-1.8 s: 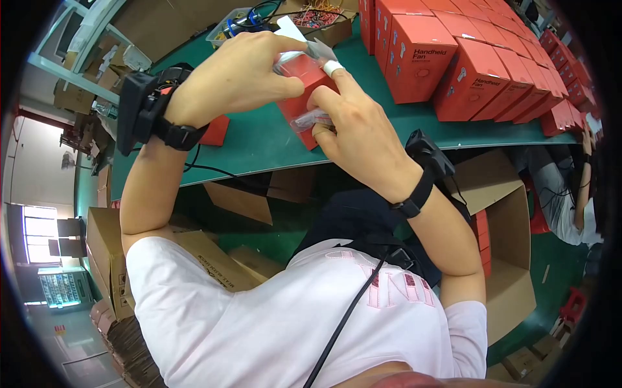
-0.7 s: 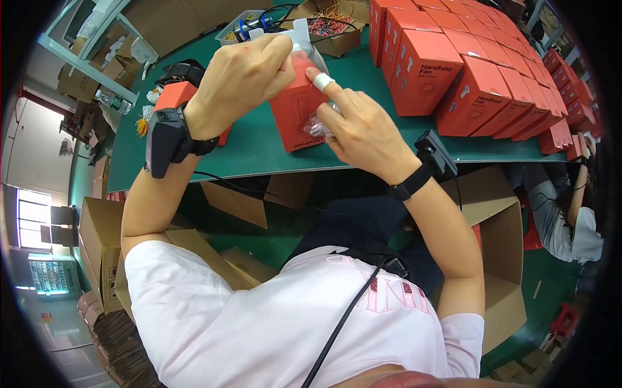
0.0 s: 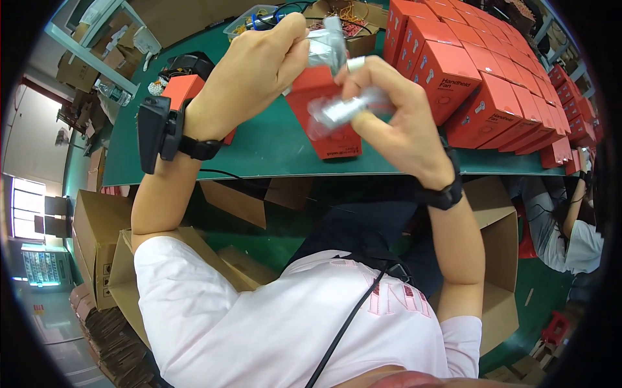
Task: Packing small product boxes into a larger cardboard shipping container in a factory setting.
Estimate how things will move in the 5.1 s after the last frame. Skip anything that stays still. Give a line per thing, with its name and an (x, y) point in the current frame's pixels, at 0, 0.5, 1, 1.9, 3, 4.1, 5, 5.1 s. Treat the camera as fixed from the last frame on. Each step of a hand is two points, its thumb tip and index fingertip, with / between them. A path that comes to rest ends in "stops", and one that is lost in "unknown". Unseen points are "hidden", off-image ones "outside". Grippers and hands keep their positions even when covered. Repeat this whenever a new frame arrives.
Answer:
red handheld fan box: (323, 109) (331, 138) (347, 133) (346, 134) (332, 139) (334, 124) (357, 114) (354, 115)
clear zip bag of accessories: (342, 110) (359, 109) (374, 95) (350, 82) (339, 93) (336, 94) hidden hidden
left hand: (304, 42)/(290, 42) (328, 70)/(322, 61) (338, 74)/(315, 78) (337, 80)/(317, 77) (331, 110)/(332, 85) (312, 92)/(316, 50) (350, 108)/(358, 55) (344, 89)/(352, 55)
right hand: (364, 115)/(356, 102) (371, 101)/(357, 100) (389, 112)/(400, 95) (371, 106)/(369, 87) (360, 133)/(361, 122) (345, 150)/(358, 102) (400, 135)/(392, 119) (394, 136)/(386, 121)

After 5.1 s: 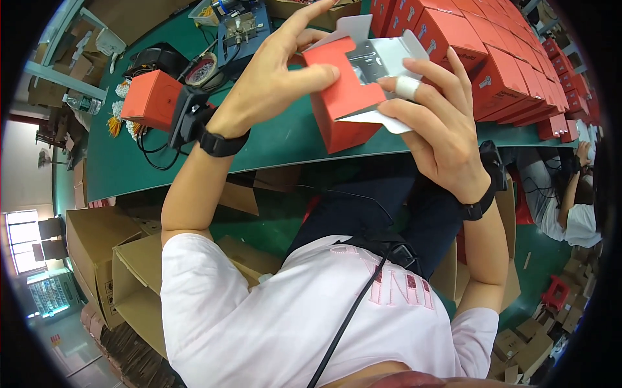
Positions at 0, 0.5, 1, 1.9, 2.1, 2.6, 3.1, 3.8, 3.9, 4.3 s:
red handheld fan box: (350, 95) (351, 108) (346, 93) (313, 183) (292, 133) (451, 88) stops
red handheld fan box: (157, 100) (157, 100) (157, 100) (157, 100) (157, 100) (157, 100) (156, 136) (335, 113) (342, 127) (342, 126)
left hand: (340, 67)/(344, 25) (343, 92)/(347, 55) (368, 144)/(324, 46) (330, 106)/(372, 117) (288, 114)/(319, 97) (165, 131)/(126, 137) (204, 130)/(169, 112) (276, 77)/(322, 74) (277, 91)/(335, 91) (280, 100)/(339, 92)
right hand: (401, 120)/(392, 104) (354, 82)/(364, 39) (364, 75)/(354, 46) (340, 234)/(315, 223) (340, 184)/(322, 97) (417, 132)/(483, 117) (433, 135)/(492, 120) (410, 204)/(463, 100) (390, 200)/(434, 103) (378, 158)/(395, 134)

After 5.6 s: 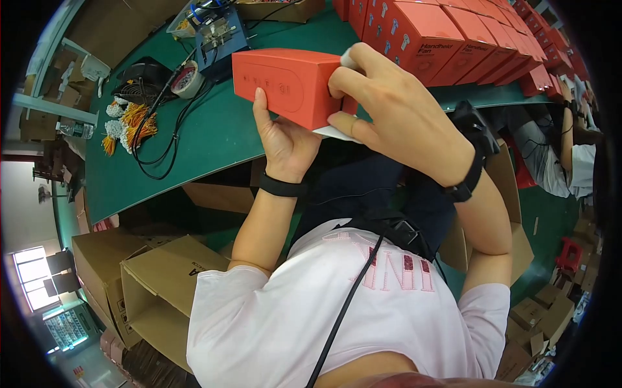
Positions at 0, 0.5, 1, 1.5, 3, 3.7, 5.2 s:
red handheld fan box: (292, 87) (266, 78) (286, 89) (271, 74) (285, 91) (251, 106) (230, 118)
left hand: (253, 90)/(292, 71) (256, 101)/(289, 85) (316, 98)/(320, 63) (291, 91)/(314, 59) (309, 125)/(309, 58) (263, 136)/(251, 84) (283, 124)/(278, 64)
right hand: (349, 113)/(344, 90) (318, 116)/(330, 98) (332, 120)/(324, 110) (293, 116)/(300, 106) (326, 94)/(327, 105) (286, 93)/(288, 91) (410, 1)/outside

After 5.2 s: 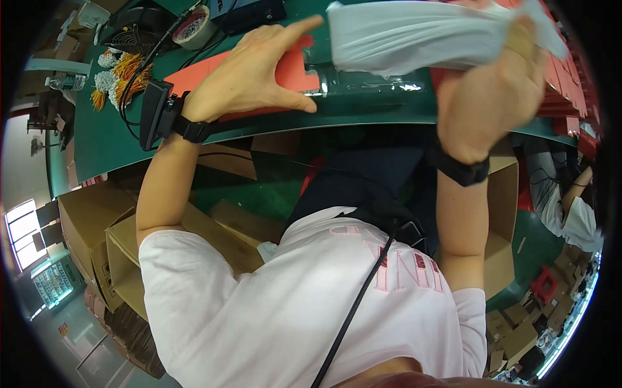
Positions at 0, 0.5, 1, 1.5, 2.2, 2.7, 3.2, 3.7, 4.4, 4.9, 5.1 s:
red handheld fan box: (243, 82) (252, 100) stops
white protective sleeve: (432, 37) (421, 90) (430, 101) (432, 107) (449, 125) (418, 134) (399, 77) (408, 72) (404, 77) (415, 87) (435, 112)
gray handheld fan: hidden hidden hidden hidden hidden (466, 154) (464, 139) (434, 137) (435, 138) (438, 153) (444, 155)
left hand: (307, 99)/(315, 25) (309, 46)/(341, 53) (338, 63)/(364, 70) (344, 64)/(371, 71) (327, 51)/(350, 50) (383, 88)/(393, 55) (239, 5)/outside (378, 9)/(404, 18) outside outside outside/(438, 11)
right hand: (517, 22)/outside (583, 174)/(581, 171) (572, 212)/(576, 194) (554, 171)/(559, 169) (517, 185)/(515, 178) (454, 168)/(452, 131) (458, 186)/(481, 139) (447, 161)/(440, 133) (448, 184)/(458, 135) (445, 182)/(458, 130) (457, 177)/(483, 120)

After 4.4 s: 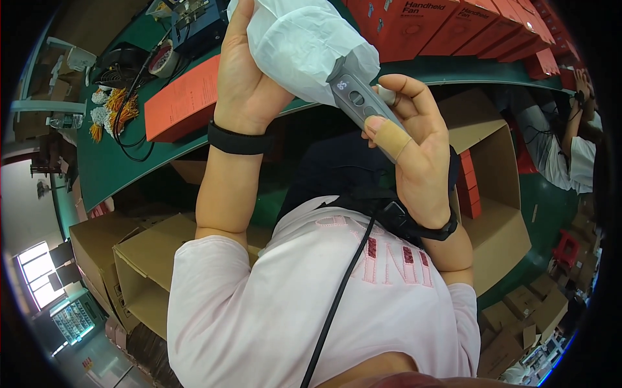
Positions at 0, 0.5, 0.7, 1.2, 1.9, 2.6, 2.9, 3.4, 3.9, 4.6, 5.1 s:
red handheld fan box: (184, 101) (184, 101) (184, 101) (184, 101) (184, 101) (167, 98) (166, 95) (179, 92) (176, 94) (181, 99) (227, 58)
white protective sleeve: (306, 47) (309, 49) (332, 61) (367, 59) (397, 49) (290, 43) (270, 64) (278, 57) (283, 53) (252, 66) hidden
gray handheld fan: (345, 85) (348, 95) (358, 96) hidden hidden hidden hidden hidden hidden hidden hidden
clear plastic tray: (287, 35) (287, 35) (287, 35) (287, 35) (287, 35) (287, 35) (287, 35) (270, 61) (283, 58) (251, 72) (244, 19)
left hand: outside outside outside (360, 39)/(373, 36) (412, 127)/(408, 91) (259, 93)/(241, 73) (245, 85)/(229, 70) (259, 84)/(258, 60) (257, 82)/(249, 33) (258, 90)/(241, 31) (172, 21)/outside
right hand: (373, 123)/(380, 80) (369, 123)/(380, 76) (381, 114)/(406, 59) (460, 77)/(439, 59) (403, 141)/(386, 108) (355, 58)/(312, 23) (314, 64)/(266, 42) (304, 47)/(288, 28) (331, 28)/(345, 9) (276, 82)/(260, 74) (316, 20)/outside

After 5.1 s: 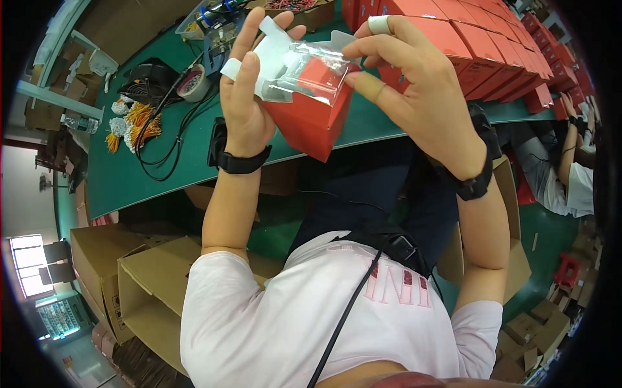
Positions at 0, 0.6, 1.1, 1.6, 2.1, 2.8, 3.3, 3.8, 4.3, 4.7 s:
red handheld fan box: (306, 107) (310, 107) (318, 104) (328, 104) (321, 106) (320, 116) (318, 103) (327, 110) (316, 100) (311, 104)
clear plastic tray: (316, 70) (314, 71) (322, 72) (334, 79) (326, 79) (314, 80) (327, 86) hidden hidden hidden
left hand: (238, 51)/(258, 9) (299, 63)/(288, 5) (297, 63)/(292, 3) (319, 80)/(310, 2) (312, 72)/outside (315, 86)/(281, 25) (316, 141)/(327, 48) (337, 112)/(319, 67) (350, 154)/(314, 65) (354, 150)/(305, 61)
right hand: (365, 77)/(352, 48) (340, 97)/(354, 73) (367, 94)/(372, 84) (382, 101)/(376, 98) (373, 87)/(370, 96) (354, 120)/(354, 90) (363, 141)/(366, 136) (343, 106)/(352, 56) (336, 99)/(326, 67) (340, 84)/(331, 59)

